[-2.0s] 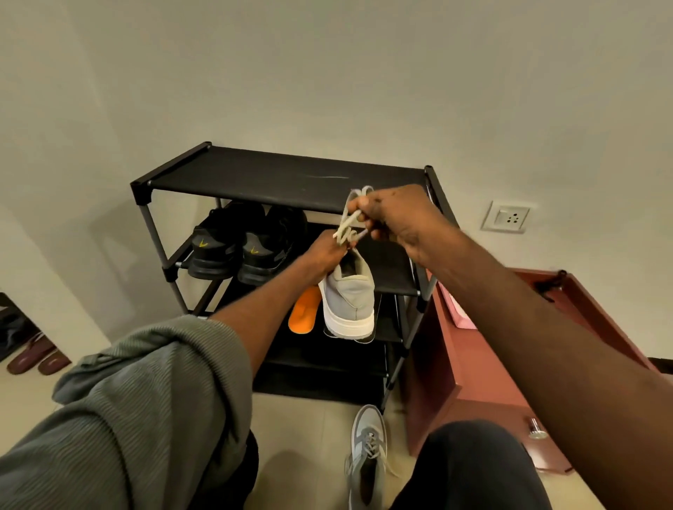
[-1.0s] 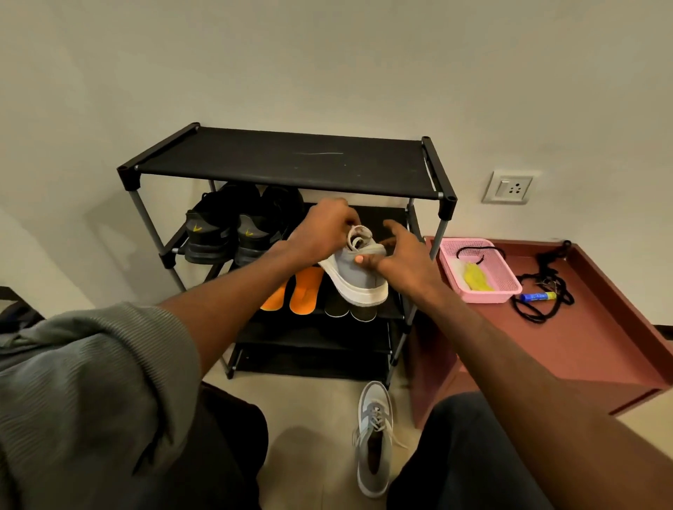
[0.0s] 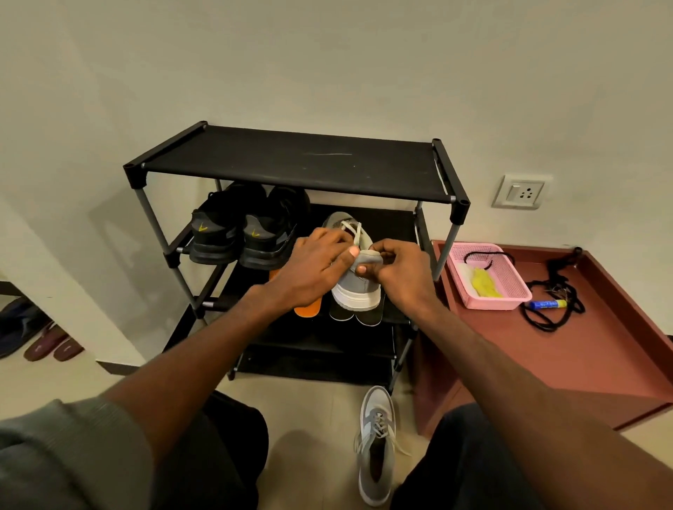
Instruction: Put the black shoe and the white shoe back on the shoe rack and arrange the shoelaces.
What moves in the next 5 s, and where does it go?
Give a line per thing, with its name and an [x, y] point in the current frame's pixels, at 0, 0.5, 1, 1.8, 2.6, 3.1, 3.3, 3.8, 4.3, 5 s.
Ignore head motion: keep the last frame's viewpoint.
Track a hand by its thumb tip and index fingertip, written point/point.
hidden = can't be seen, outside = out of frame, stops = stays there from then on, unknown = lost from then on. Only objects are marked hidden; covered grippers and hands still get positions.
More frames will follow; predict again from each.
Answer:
grey and white sneaker: [354, 263] [327, 240] [324, 228] stops
grey and white sneaker: [376, 444] [376, 444] [376, 444] [375, 432] [358, 431] [358, 413] [364, 374] [373, 273] stops
left hand: [354, 246]/[357, 253] [274, 265]/[272, 246] [277, 264]/[270, 242] [368, 421]/[358, 410] [352, 416]/[344, 416] [354, 395]/[342, 393] [361, 363]/[349, 364] [362, 272]/[355, 273] [365, 271]/[362, 240] [361, 272]/[360, 246]
right hand: [360, 268]/[364, 255] [323, 246]/[331, 230] [315, 237]/[321, 223] [381, 414]/[380, 419] [367, 425]/[362, 404] [369, 400]/[369, 382] [381, 363]/[375, 342] [379, 273]/[385, 258] [405, 251]/[391, 242] [391, 265]/[384, 251]

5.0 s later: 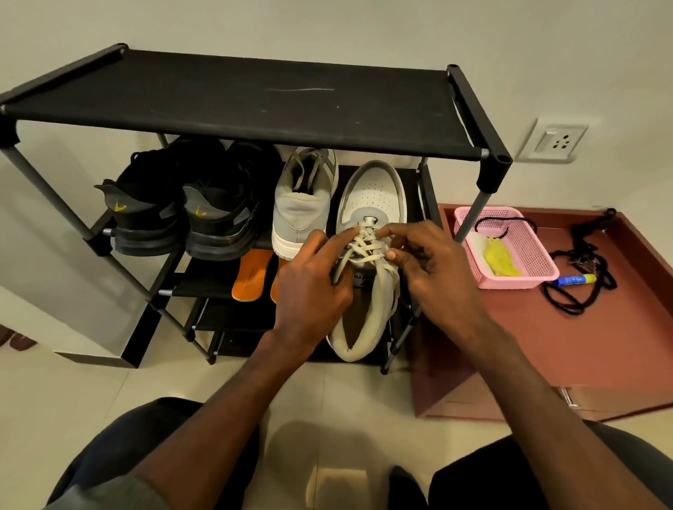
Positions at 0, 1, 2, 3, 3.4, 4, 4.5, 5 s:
grey and white sneaker: [367, 260] [373, 260] [373, 261] [371, 262] [374, 266] [375, 266] [373, 265] [376, 270]
left hand: [350, 261]/[349, 225] [334, 227]/[354, 223] [351, 240]/[357, 231] [360, 252]/[361, 220] [361, 252]/[362, 226] [361, 250]/[360, 228] [361, 239]/[354, 227] [359, 239]/[350, 235]
right hand: [391, 251]/[381, 232] [368, 278]/[393, 229] [367, 272]/[393, 238] [391, 238]/[386, 229] [398, 234]/[386, 230] [393, 242]/[387, 225] [397, 250]/[395, 240] [421, 243]/[435, 216]

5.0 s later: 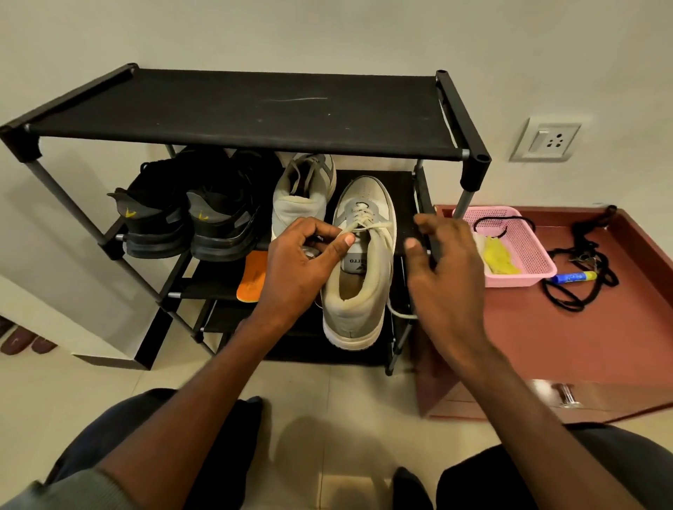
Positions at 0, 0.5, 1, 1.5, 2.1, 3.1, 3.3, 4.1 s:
grey and white sneaker: [360, 263] [359, 262] [357, 261] [353, 260] [354, 268] [357, 270] [362, 285] [370, 282]
left hand: [349, 236]/[341, 233] [330, 237]/[335, 235] [332, 226]/[334, 213] [328, 219]/[328, 225] [320, 217]/[307, 221] [329, 188]/[343, 203] [363, 206]/[381, 203] [371, 191]/[380, 210]
right hand: [408, 239]/[421, 214] [364, 249]/[389, 229] [363, 245]/[385, 233] [394, 232]/[389, 236] [426, 237]/[419, 220] [378, 175]/[373, 183] [374, 167]/[371, 182] outside/[375, 14]

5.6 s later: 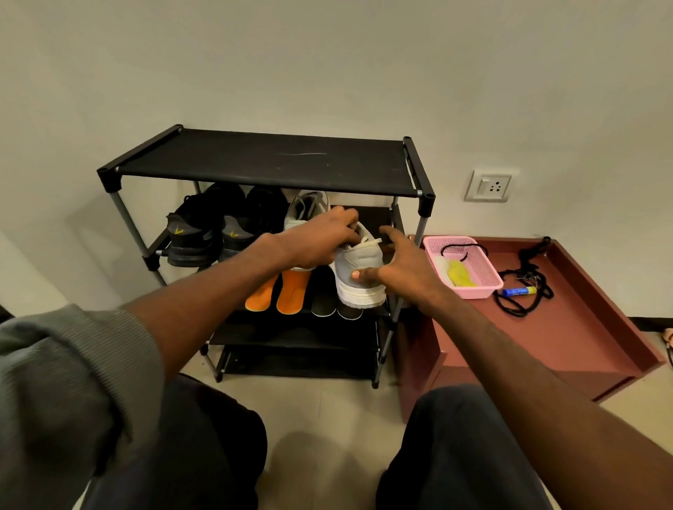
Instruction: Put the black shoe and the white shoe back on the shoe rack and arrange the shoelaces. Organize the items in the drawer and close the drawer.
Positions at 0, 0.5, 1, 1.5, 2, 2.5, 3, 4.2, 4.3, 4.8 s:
grey and white sneaker: [305, 208] [305, 208] [305, 208] [291, 223] [302, 226] [303, 239] stops
grey and white sneaker: [360, 266] [358, 265] [357, 252] [347, 230] stops
reddish-brown drawer: [557, 383] [557, 383] [557, 383] [557, 383] [557, 383] [557, 383] [522, 383] [549, 413] [552, 427] [533, 444]
left hand: [345, 248]/[358, 244] [343, 240]/[358, 239] [297, 268]/[294, 229] [304, 267]/[292, 229] [305, 271]/[294, 232] [482, 298]/[489, 267] [496, 395]/[501, 337] [545, 480]/[536, 429] [551, 503]/[544, 450] [505, 364]/[504, 340]
right hand: [352, 273]/[383, 224] [351, 273]/[369, 235] [348, 270]/[362, 257] [330, 246]/[344, 232] [335, 250]/[354, 217] [522, 296]/[515, 283] [525, 381]/[527, 378] [571, 450]/[560, 432] [579, 465]/[573, 467] [582, 393]/[574, 402]

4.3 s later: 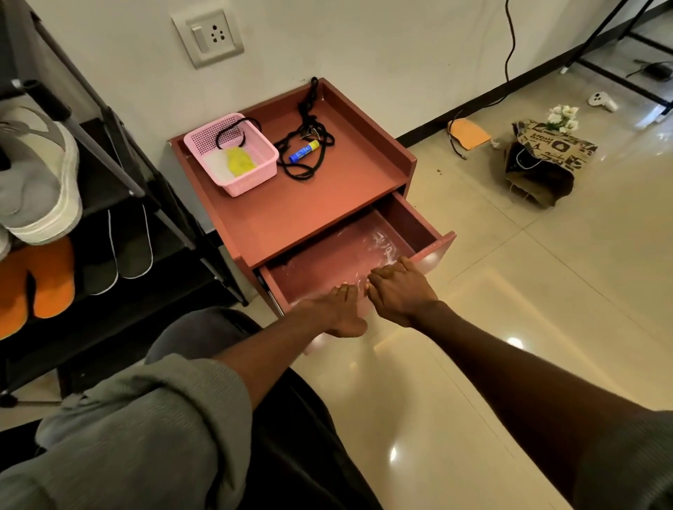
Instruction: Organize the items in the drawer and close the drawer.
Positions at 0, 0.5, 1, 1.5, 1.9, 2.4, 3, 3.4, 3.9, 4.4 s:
reddish-brown drawer: [352, 263] [348, 282] stops
black shoelace: [297, 172] [297, 172] [297, 172] [287, 139] [281, 144] [253, 176] [230, 173] [225, 177] [208, 155] [215, 146]
left hand: [361, 322]/[354, 284] [293, 236]/[289, 212] [294, 223]/[275, 197] [294, 226]/[274, 200] [259, 130]/[257, 116] [247, 159]/[271, 173] [191, 125]/[199, 127] [239, 155]/[246, 180] [190, 130]/[214, 125] [208, 125]/[228, 142]
right hand: [368, 285]/[375, 283] [355, 226]/[355, 236] [315, 164]/[318, 169] [302, 141]/[295, 139] [279, 116]/[276, 116] [247, 144]/[237, 141] [254, 196]/[271, 214] [226, 153]/[235, 171] [235, 188]/[244, 201] [243, 137]/[242, 153]

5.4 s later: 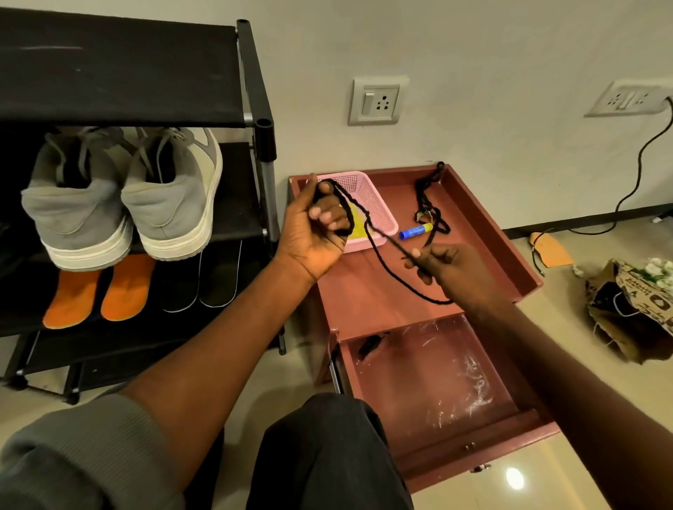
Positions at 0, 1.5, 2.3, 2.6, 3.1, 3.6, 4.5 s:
black shoelace: [352, 208] [379, 235] [390, 267] [388, 280] [400, 321] [390, 397] [391, 403]
left hand: [321, 179]/[331, 191] [386, 205]/[393, 249] [394, 232]/[384, 267] [386, 242]/[381, 273] [407, 291]/[412, 316] [389, 326]/[389, 321] [393, 304]/[389, 287]
right hand: [416, 253]/[410, 268] [411, 214]/[403, 231] [405, 245]/[397, 239] [406, 265]/[391, 260] [414, 318]/[411, 307] [397, 390]/[399, 389] [444, 277]/[433, 265]

